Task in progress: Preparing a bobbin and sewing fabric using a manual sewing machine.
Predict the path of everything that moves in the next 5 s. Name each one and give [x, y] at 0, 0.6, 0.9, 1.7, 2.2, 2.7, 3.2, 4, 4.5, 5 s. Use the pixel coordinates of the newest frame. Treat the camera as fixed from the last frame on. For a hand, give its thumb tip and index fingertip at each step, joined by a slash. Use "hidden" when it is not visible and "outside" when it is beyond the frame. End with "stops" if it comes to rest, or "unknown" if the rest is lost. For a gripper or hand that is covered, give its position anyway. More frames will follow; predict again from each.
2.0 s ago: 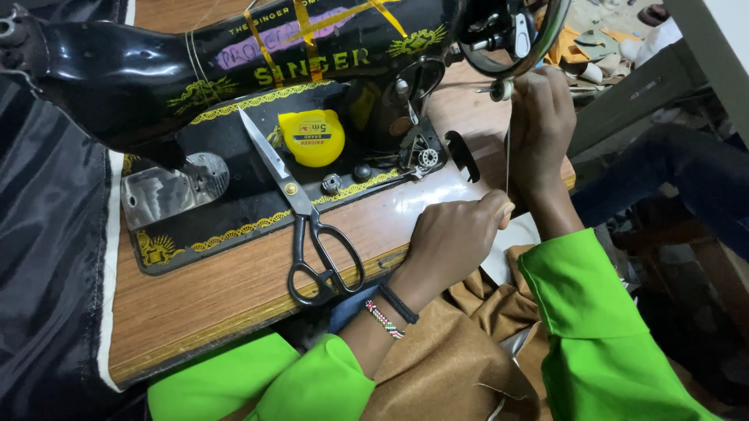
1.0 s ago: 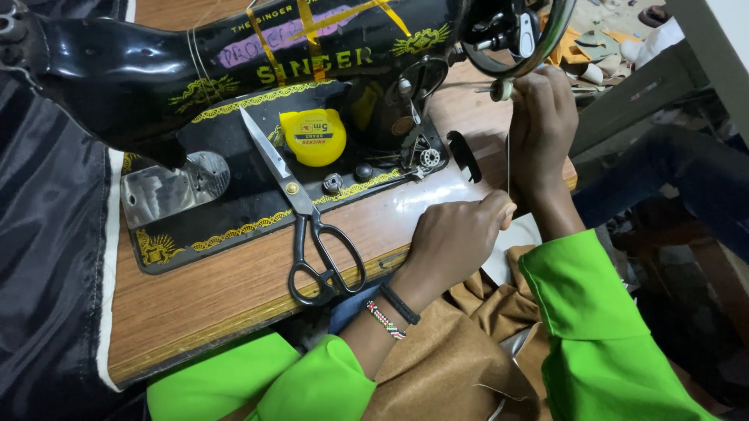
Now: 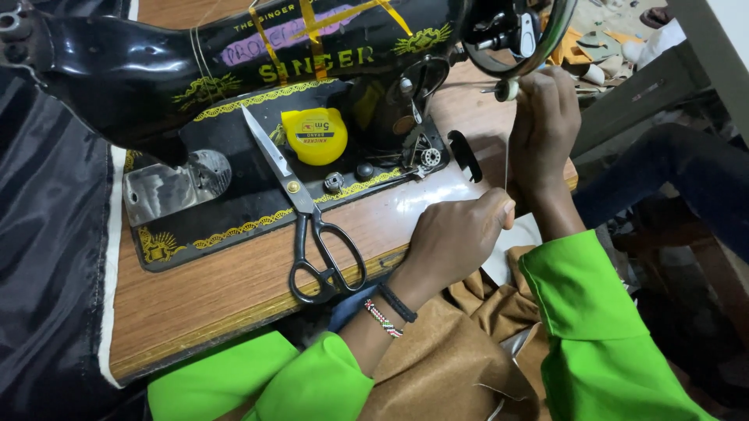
metal bobbin with cream thread: [506, 90] [505, 90] [504, 90] [503, 88] [424, 279] outside outside outside outside [396, 362]
thin metal rod: [490, 90] [489, 90] [487, 90] [487, 90] [406, 281] outside outside [392, 233] [374, 183] [374, 183]
left hand: [499, 212]/[502, 220] [495, 212]/[503, 219] [495, 212]/[501, 220] [498, 212]/[500, 221] [399, 300]/[396, 287] outside outside outside outside/[293, 390] outside/[361, 334]
right hand: [524, 87]/[521, 91] [522, 87]/[521, 92] [520, 86]/[518, 95] [519, 84]/[518, 97] [442, 287]/[430, 276] outside outside [401, 245]/[403, 248] [361, 241]/[368, 226] [400, 380]/[394, 349]

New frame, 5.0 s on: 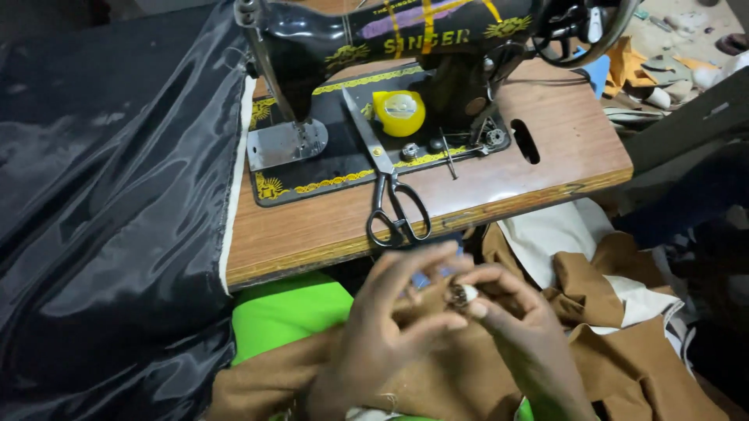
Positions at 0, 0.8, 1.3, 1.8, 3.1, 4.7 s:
metal bobbin with cream thread: [462, 296] [503, 288] [481, 330] [420, 386] [320, 358] [289, 309]
shiny metal bobbin case: [410, 152] [496, 283] [485, 326] [421, 385] [321, 357] [289, 310]
black-handled tailor's scissors: [382, 161] [382, 161] [382, 161] [382, 161] [382, 161] [479, 388]
left hand: [464, 325]/[449, 245] [492, 295]/[501, 274] [481, 344]/[485, 327] [424, 398]/[426, 385] [319, 381]/[329, 352] [297, 322]/[295, 300]
right hand: [466, 308]/[460, 287] [501, 299]/[516, 290] [483, 339]/[488, 315] [446, 401]/[434, 399] [728, 323]/[718, 288] outside

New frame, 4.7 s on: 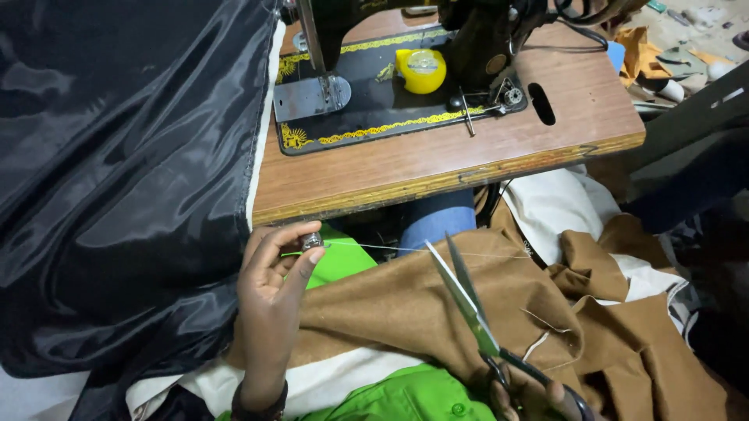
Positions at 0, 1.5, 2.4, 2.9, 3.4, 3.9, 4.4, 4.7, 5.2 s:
metal bobbin with cream thread: [311, 241] [122, 170] stops
shiny metal bobbin case: [311, 241] [125, 172] stops
perforated metal bobbin: [513, 96] [513, 96] [529, 101] [498, 187] [454, 307] [453, 345] [439, 325] [439, 321] [421, 310]
black-handled tailor's scissors: [485, 337] [387, 104] stops
left hand: [320, 249]/[318, 229] [213, 179]/[211, 149] [506, 99]/[527, 95] [475, 256]/[480, 254] [451, 306]/[447, 300] [446, 343]/[446, 336] [432, 318]/[436, 319] [430, 317]/[430, 317] [413, 291]/[419, 293]
right hand: [556, 383]/[481, 373] [457, 255]/[461, 249] [519, 260]/[518, 263] [518, 271]/[520, 268] [469, 312]/[469, 310] [450, 310]/[446, 307] [446, 308]/[445, 303] [438, 308]/[437, 306] [437, 311]/[434, 308]

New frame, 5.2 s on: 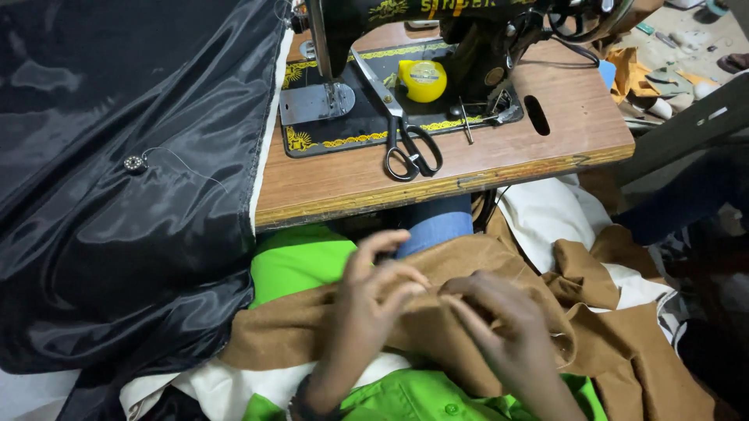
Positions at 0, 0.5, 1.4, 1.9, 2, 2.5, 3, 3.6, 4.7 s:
perforated metal bobbin: [428, 301] [411, 291] [423, 300] [374, 260] [342, 253] [349, 255] [389, 272] [396, 273] [533, 250]
thin metal rod: [466, 124] [466, 124] [466, 124] [466, 124] [466, 124] [466, 124] [469, 115] [423, 273] [521, 243]
left hand: [420, 283]/[426, 285] [401, 286]/[405, 289] [417, 298]/[418, 297] [361, 259]/[364, 257] [329, 253]/[329, 250] [339, 253]/[338, 252] [376, 266]/[382, 266] [384, 266]/[388, 263] [502, 165]/[488, 136]
right hand: [443, 304]/[440, 300] [417, 312]/[413, 309] [427, 297]/[420, 292] [435, 304]/[429, 304] [456, 303]/[448, 302] [531, 263]/[528, 259] [474, 127]/[487, 128] [452, 283]/[440, 277] [547, 251]/[530, 264]

